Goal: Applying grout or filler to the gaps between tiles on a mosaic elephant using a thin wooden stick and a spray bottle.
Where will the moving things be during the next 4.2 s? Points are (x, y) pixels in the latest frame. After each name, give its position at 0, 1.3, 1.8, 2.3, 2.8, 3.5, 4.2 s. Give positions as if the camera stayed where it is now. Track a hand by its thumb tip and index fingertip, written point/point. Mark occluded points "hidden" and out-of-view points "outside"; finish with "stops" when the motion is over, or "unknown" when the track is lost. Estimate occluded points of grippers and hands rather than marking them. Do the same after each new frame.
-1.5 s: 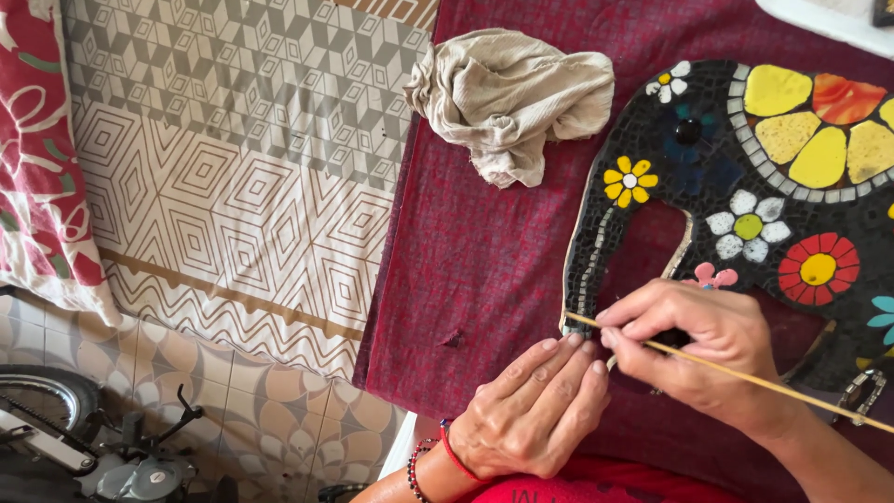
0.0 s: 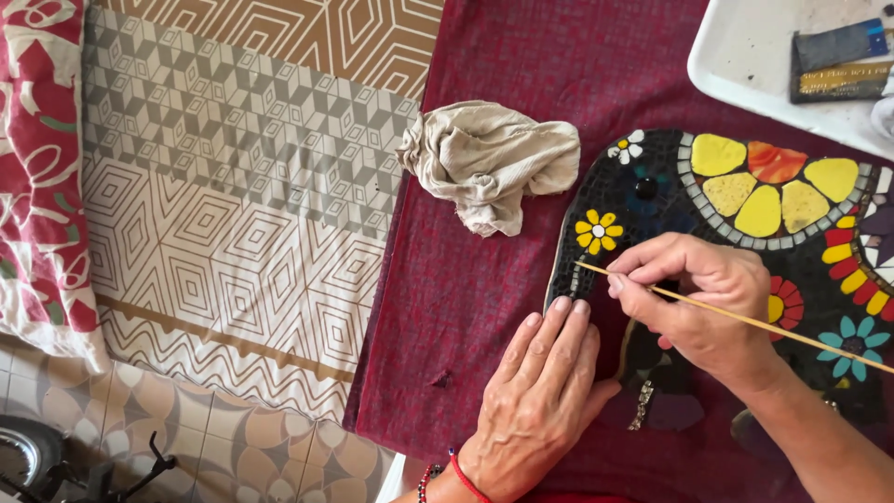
thin wooden skewer: (740, 317) (751, 314) (770, 342) (774, 343) (876, 338) (849, 309) (834, 371)
left hand: (623, 375)/(595, 329) (616, 371)/(593, 332) (619, 380)/(599, 344) (607, 379)/(596, 356) (702, 415)/(676, 336) (734, 421)/(686, 297) (689, 480)/(651, 399)
right hand: (609, 278)/(632, 289) (624, 273)/(634, 288) (635, 298)/(646, 311) (636, 308)/(652, 318) (775, 270)/(801, 286) (740, 256)/(762, 256) (715, 309)/(738, 317)

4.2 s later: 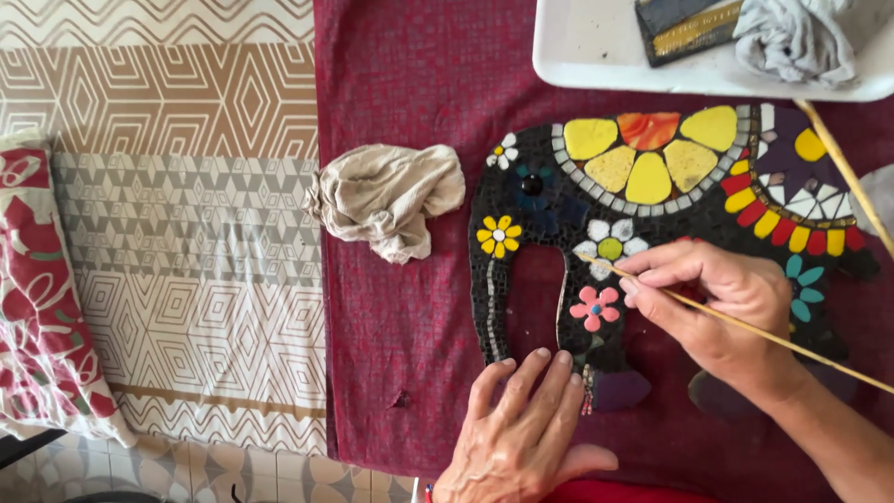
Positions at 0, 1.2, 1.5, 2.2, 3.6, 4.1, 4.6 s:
thin wooden skewer: (740, 324) (853, 394) (837, 402) (823, 403) (861, 425) outside outside
left hand: (623, 459)/(580, 384) (659, 413)/(628, 369) (650, 405)/(625, 368) (648, 405)/(625, 371) stops
right hand: (624, 286)/(645, 289) (730, 295)/(752, 314) (719, 297)/(747, 316) (724, 298)/(750, 322) (755, 327)/(785, 356) (753, 303)/(800, 281) (756, 257)/(747, 248)

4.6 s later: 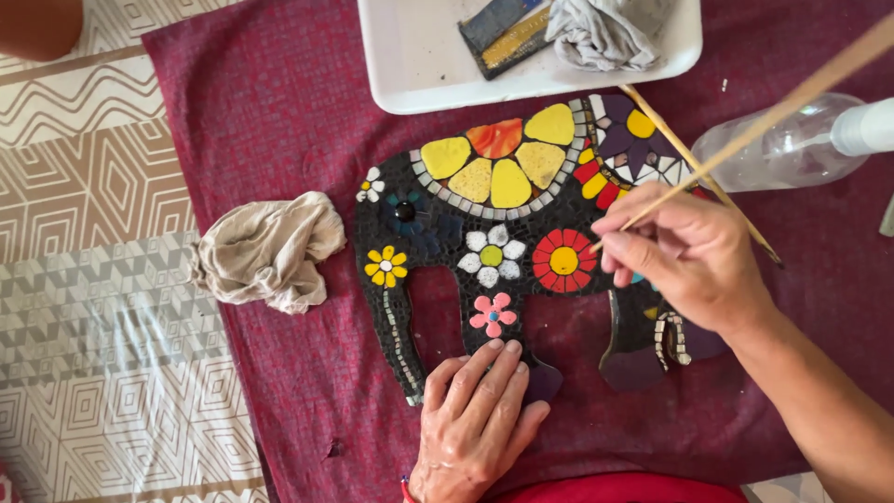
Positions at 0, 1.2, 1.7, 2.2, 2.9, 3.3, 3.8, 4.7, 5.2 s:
thin wooden skewer: (733, 145) (647, 149) (645, 151) (661, 143) (676, 146) (660, 142) (680, 140) (694, 136) (709, 168)
right hand: (609, 243)/(598, 236) (600, 233)/(606, 220) (599, 240)/(607, 230) (601, 236)/(609, 225) (608, 231)/(618, 222) (601, 239)/(606, 231) (614, 222)/(623, 216) (616, 218)/(627, 214) (599, 230)/(615, 223)

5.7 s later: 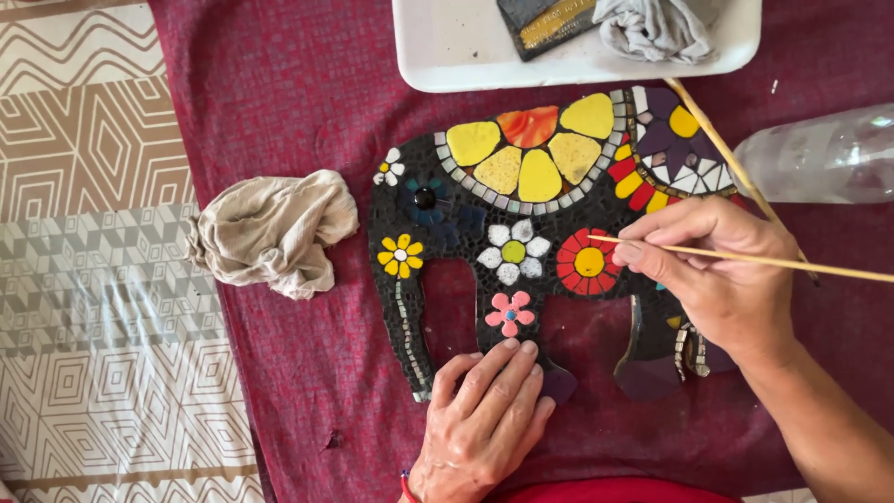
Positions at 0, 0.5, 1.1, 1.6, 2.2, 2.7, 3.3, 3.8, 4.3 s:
thin wooden skewer: (743, 258) (749, 324) (732, 279) (720, 316) (718, 314) (715, 320) (727, 326) (732, 306) (681, 311)
right hand: (619, 255)/(653, 249) (622, 253)/(646, 264) (598, 207)/(613, 218) (603, 210)/(625, 231) (598, 214)/(620, 229) (589, 218)/(608, 229) (593, 225)/(611, 237) (595, 210)/(608, 223) (547, 226)/(566, 233)

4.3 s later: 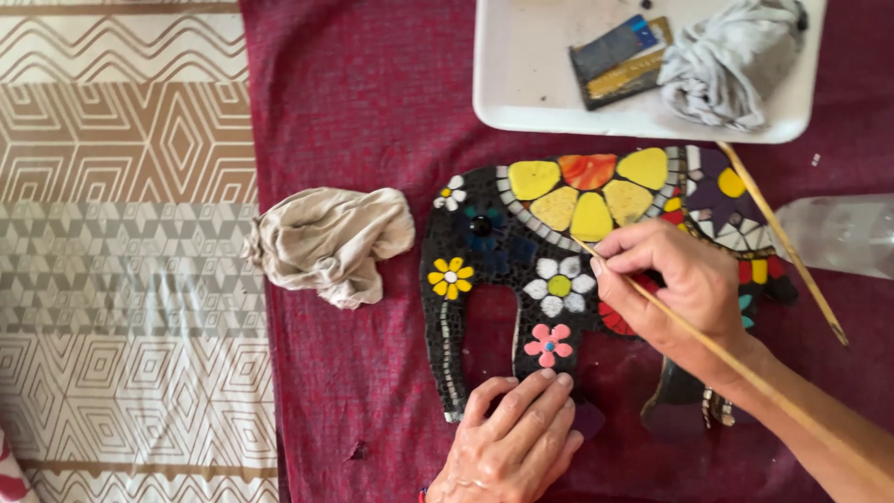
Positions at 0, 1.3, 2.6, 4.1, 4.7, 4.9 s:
thin wooden skewer: (726, 359) (618, 379) (693, 103) (750, 288) (785, 353) (824, 358)
right hand: (597, 263)/(616, 272) (585, 257)/(598, 292) (587, 200)/(604, 184) (617, 260)/(640, 270) (646, 256)/(670, 271) (705, 244)/(729, 250)

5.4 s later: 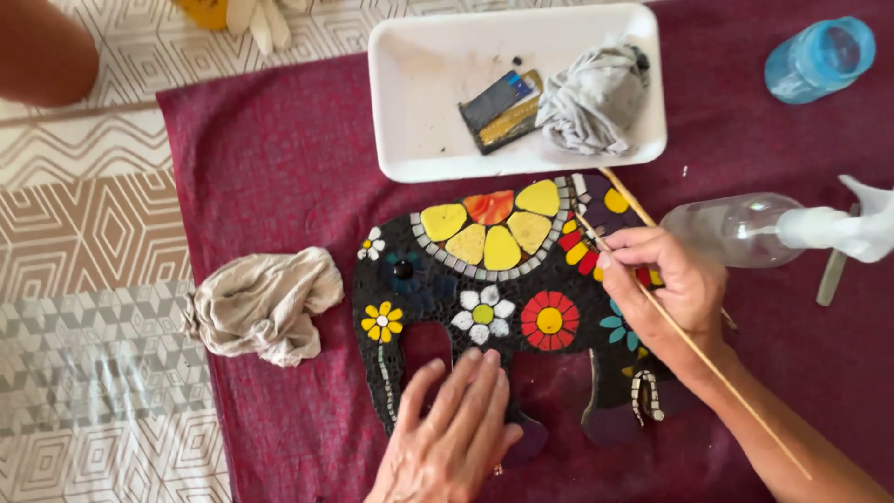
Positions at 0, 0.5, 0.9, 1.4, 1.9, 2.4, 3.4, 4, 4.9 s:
thin wooden skewer: (687, 340) (664, 352) (659, 344) (678, 335) (710, 368) (721, 340) (703, 330) (651, 299) (681, 193)
thick wooden stick with dark tip: (655, 231) (655, 231) (655, 231) (655, 231) (655, 231) (655, 231) (655, 242) (643, 209) (606, 172)
clear plastic spray bottle: (775, 229) (775, 229) (775, 229) (775, 229) (775, 229) (775, 229) (775, 229) (762, 194) (777, 198)
left hand: (523, 423)/(504, 380) (609, 384)/(581, 266) (607, 372)/(574, 253) (604, 372)/(576, 253) (602, 363)/(582, 255) (668, 345)/(676, 240) (661, 403)/(646, 279) (610, 421)/(580, 310) (596, 413)/(579, 306)
right hand: (607, 253)/(618, 259) (601, 257)/(608, 262) (603, 266)/(608, 270) (605, 265)/(611, 264) (648, 327)/(649, 304) (665, 301)/(674, 306) (687, 278)/(668, 254) (635, 250)/(631, 211) (595, 202)/(585, 194)

